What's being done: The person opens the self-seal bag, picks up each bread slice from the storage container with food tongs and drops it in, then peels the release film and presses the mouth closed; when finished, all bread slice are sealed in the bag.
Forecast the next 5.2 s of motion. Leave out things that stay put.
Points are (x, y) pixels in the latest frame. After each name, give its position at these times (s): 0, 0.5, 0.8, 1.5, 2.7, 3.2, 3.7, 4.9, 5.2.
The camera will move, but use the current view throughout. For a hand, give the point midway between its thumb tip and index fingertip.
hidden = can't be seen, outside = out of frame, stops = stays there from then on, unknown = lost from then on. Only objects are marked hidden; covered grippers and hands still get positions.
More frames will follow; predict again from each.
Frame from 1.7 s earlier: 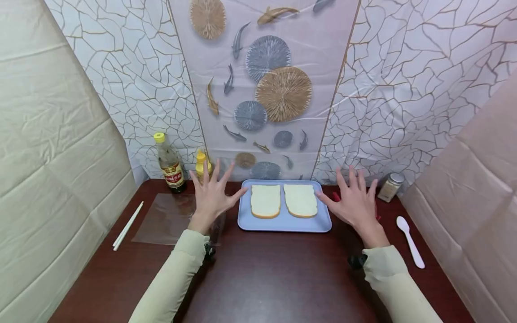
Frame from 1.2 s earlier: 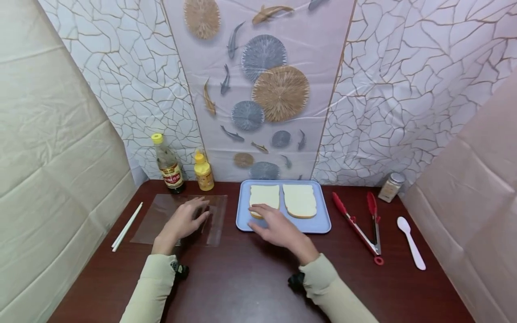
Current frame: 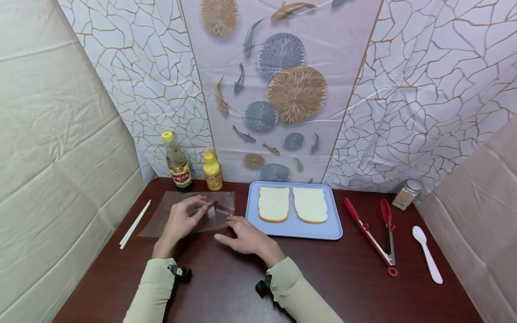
red and steel food tongs: (378, 233) (378, 233) (378, 233) (377, 235) (360, 224) (322, 227) (320, 230) (328, 220) (327, 219)
white bread slice: (310, 205) (310, 205) (310, 205) (310, 205) (310, 205) (310, 205) (310, 205) (312, 195) (305, 191)
right hand: (226, 228) (226, 227) (247, 220) (376, 212) (364, 226) (331, 227) (328, 231) (335, 221) (335, 219)

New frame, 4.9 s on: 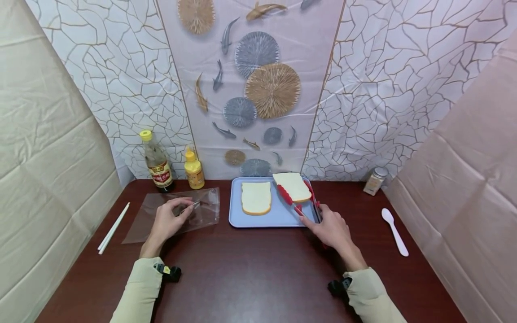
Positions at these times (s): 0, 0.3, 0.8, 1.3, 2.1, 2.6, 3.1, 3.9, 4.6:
clear self-seal plastic bag: (175, 214) (176, 214) (176, 214) (176, 213) (177, 213) (177, 213) (179, 214) (184, 212) (186, 214)
red and steel food tongs: (307, 208) (306, 208) (287, 207) (265, 212) (246, 219) (230, 218) (216, 218) (210, 216) (209, 218)
white bread slice: (292, 187) (285, 184) (258, 190) (234, 201) (216, 213) (203, 214) (190, 214) (182, 210) (183, 213)
right hand: (314, 210) (313, 207) (295, 207) (275, 212) (257, 217) (242, 216) (225, 216) (220, 215) (220, 216)

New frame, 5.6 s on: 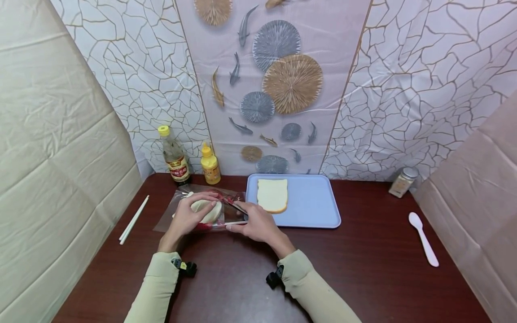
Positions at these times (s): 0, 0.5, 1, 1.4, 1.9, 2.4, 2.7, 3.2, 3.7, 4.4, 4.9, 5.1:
red and steel food tongs: (226, 214) (228, 212) (246, 213) (274, 211) (285, 207) (305, 210) (300, 211) (299, 208) (307, 205) (300, 206) (287, 216) (283, 219)
white bread slice: (272, 196) (272, 196) (272, 196) (272, 196) (272, 196) (279, 193) (277, 193) (278, 192) (283, 190) (268, 192) (253, 206) (250, 210)
right hand: (235, 214) (237, 212) (256, 214) (283, 212) (294, 207) (314, 211) (309, 214) (305, 216) (314, 208) (307, 207) (295, 215) (292, 218)

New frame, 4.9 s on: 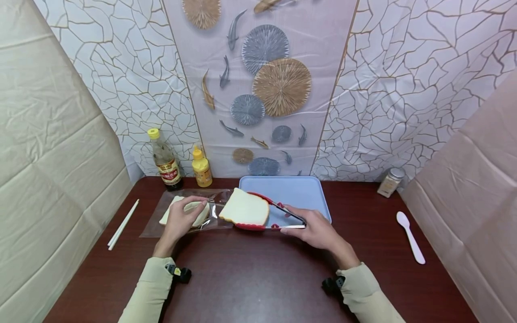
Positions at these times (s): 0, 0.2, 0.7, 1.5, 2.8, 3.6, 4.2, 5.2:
red and steel food tongs: (278, 217) (275, 220) (267, 220) (265, 213) (250, 217) (240, 215) stops
white bread slice: (245, 208) (241, 212) (234, 214) (231, 208) (218, 211) (209, 210) stops
right hand: (287, 216) (283, 220) (276, 219) (274, 212) (261, 216) (249, 213) stops

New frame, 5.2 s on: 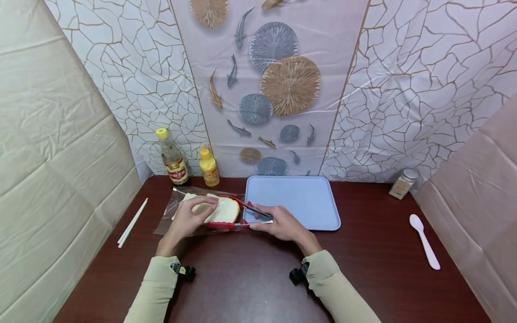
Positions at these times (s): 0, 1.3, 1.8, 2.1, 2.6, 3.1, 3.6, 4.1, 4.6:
red and steel food tongs: (246, 215) (225, 215) (226, 213) (228, 214) (247, 216) (301, 211) (359, 207) (371, 208) (368, 211)
white bread slice: (217, 210) (198, 206) (196, 205) (189, 207) stops
right hand: (256, 215) (234, 211) (237, 212) (239, 213) (259, 216) (310, 213) (364, 213) (376, 215) (378, 216)

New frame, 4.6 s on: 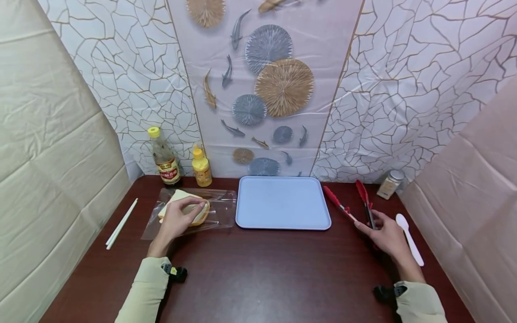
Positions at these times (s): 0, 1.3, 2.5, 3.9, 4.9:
left hand: (211, 203) (229, 188) (236, 199) (230, 197) (233, 202)
right hand: (367, 215) (262, 201) (236, 198) (238, 201) (234, 203)

